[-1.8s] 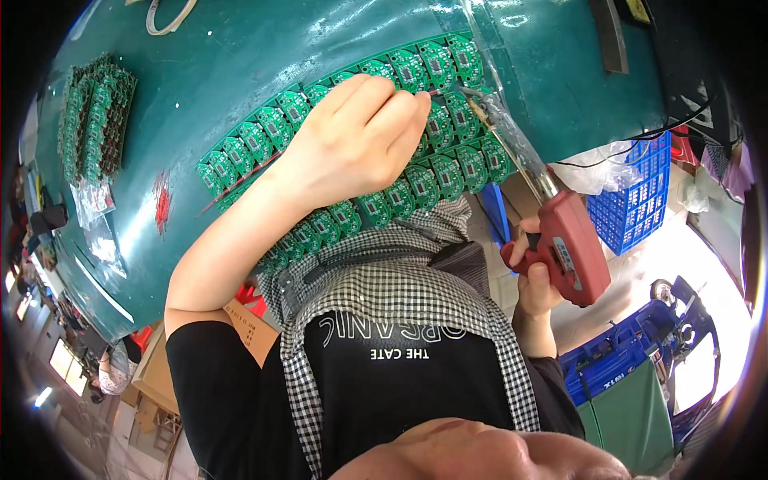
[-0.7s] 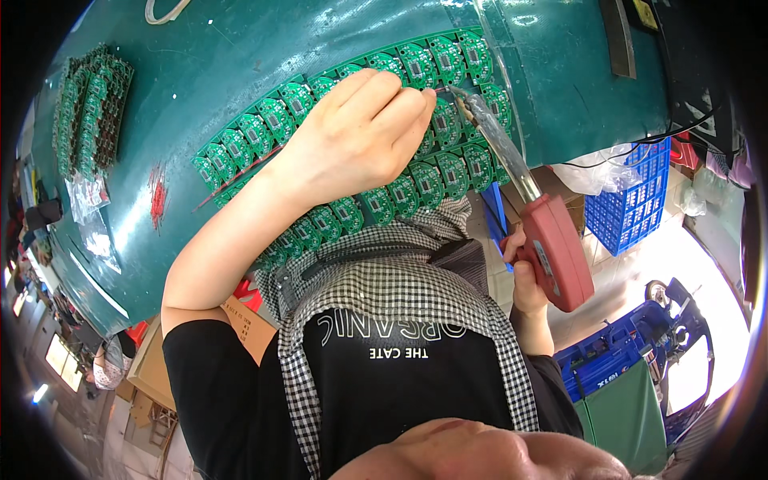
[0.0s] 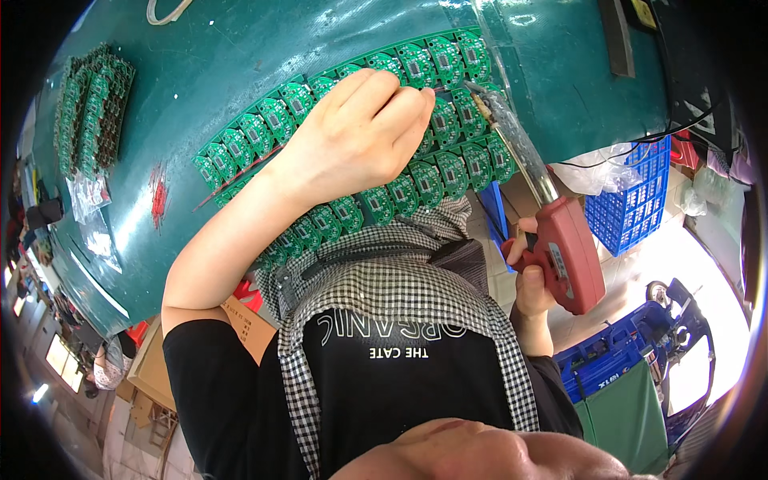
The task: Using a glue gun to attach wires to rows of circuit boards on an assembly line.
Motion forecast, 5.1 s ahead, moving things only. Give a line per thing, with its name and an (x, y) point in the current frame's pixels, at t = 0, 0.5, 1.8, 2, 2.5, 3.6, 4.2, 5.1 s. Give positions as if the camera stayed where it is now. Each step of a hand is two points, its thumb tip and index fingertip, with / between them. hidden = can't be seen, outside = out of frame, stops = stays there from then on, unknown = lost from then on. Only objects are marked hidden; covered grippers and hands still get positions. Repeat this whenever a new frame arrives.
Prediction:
red soldering gun: (562, 228) (568, 231) (557, 220) (553, 221) (569, 231) (540, 272) (473, 264) (438, 256)
short red wire: hidden (398, 100) (464, 84) (462, 86) (469, 88) hidden hidden hidden
left hand: (397, 121)/(426, 95) (344, 139)/(376, 100) (430, 116)/(462, 92) (429, 116)/(461, 92) (433, 117)/(465, 93) (166, 151)/(161, 150) (254, 230)/(253, 212) (260, 229)/(257, 214)
right hand: (530, 272)/(542, 210) (534, 272)/(546, 213) (515, 259)/(541, 207) (513, 258)/(537, 206) (529, 268)/(551, 210) (499, 305)/(530, 255) (442, 315)/(459, 251) (418, 310)/(429, 243)

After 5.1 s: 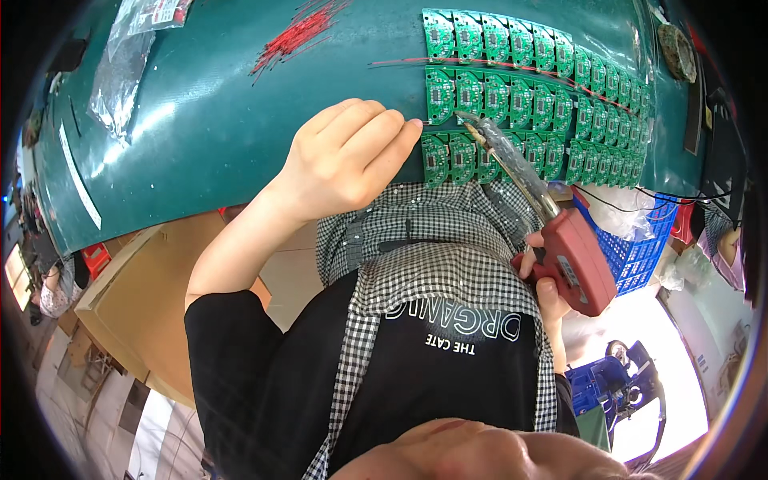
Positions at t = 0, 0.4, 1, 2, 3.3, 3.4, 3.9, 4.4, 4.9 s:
red soldering gun: (568, 238) (558, 235) (556, 234) (558, 238) (574, 239) (577, 239) (585, 239) (587, 240) (581, 235)
short red wire: (426, 122) (432, 121) (434, 122) hidden (436, 123) (433, 123) (404, 121) stops
short red wire: hidden hidden hidden hidden hidden hidden (350, 121) (347, 108) (455, 118)
right hand: (540, 287)/(551, 226) (535, 284)/(535, 230) (526, 287)/(527, 227) (529, 288)/(541, 223) (544, 291)/(557, 224) (546, 293)/(556, 226) (553, 290)/(561, 226) stops

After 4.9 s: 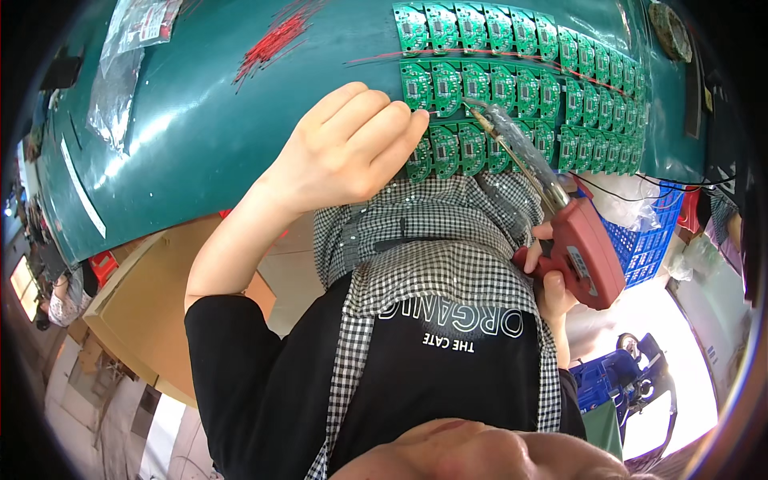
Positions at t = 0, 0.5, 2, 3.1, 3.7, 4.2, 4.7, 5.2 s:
red soldering gun: (577, 227) (567, 227) (584, 229) (598, 159) (600, 163) (605, 165) (618, 197) (570, 236)
short red wire: (433, 113) (441, 119) (423, 111) (511, 212) (516, 216) (518, 213) (480, 160) (440, 113)
left hand: (386, 139)/(416, 114) (402, 133)/(420, 120) (402, 136)/(420, 118) (499, 211)/(502, 202) (508, 217)/(505, 214) (500, 217)/(506, 210) (423, 159)/(456, 134) (395, 137)/(427, 114)
right hand: (547, 284)/(553, 217) (544, 280)/(543, 218) (561, 283)/(549, 227) (523, 222)/(559, 165) (533, 211)/(568, 163) (532, 216)/(567, 167) (558, 245)/(576, 191) (532, 283)/(545, 227)

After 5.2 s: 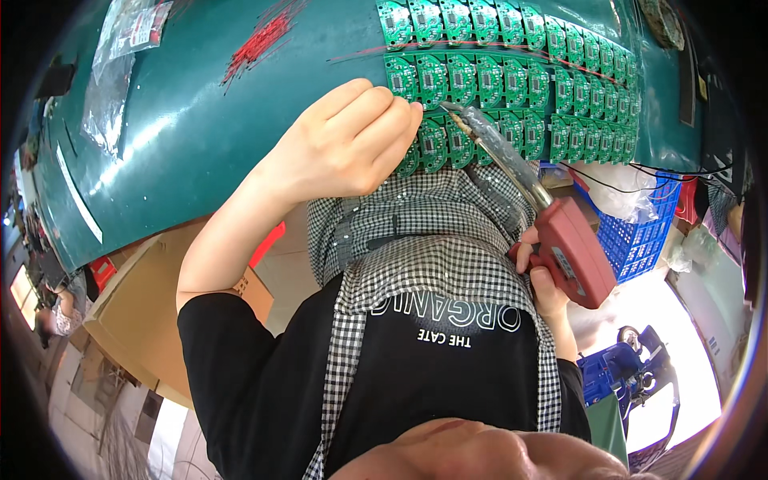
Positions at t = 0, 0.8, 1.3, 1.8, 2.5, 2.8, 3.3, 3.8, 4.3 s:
red soldering gun: (563, 227) (554, 221) (557, 223) (555, 223) (552, 221) (552, 221) (547, 221) stops
short red wire: (426, 106) (425, 106) (425, 106) (424, 106) (422, 105) (421, 104) (416, 105) (411, 105) (409, 105)
right hand: (525, 275)/(537, 218) (512, 261)/(523, 226) (518, 274)/(537, 206) (518, 276)/(535, 212) (517, 269)/(523, 223) (511, 262)/(516, 233) (505, 261)/(517, 232) (501, 262)/(508, 235) (505, 271)/(519, 222)

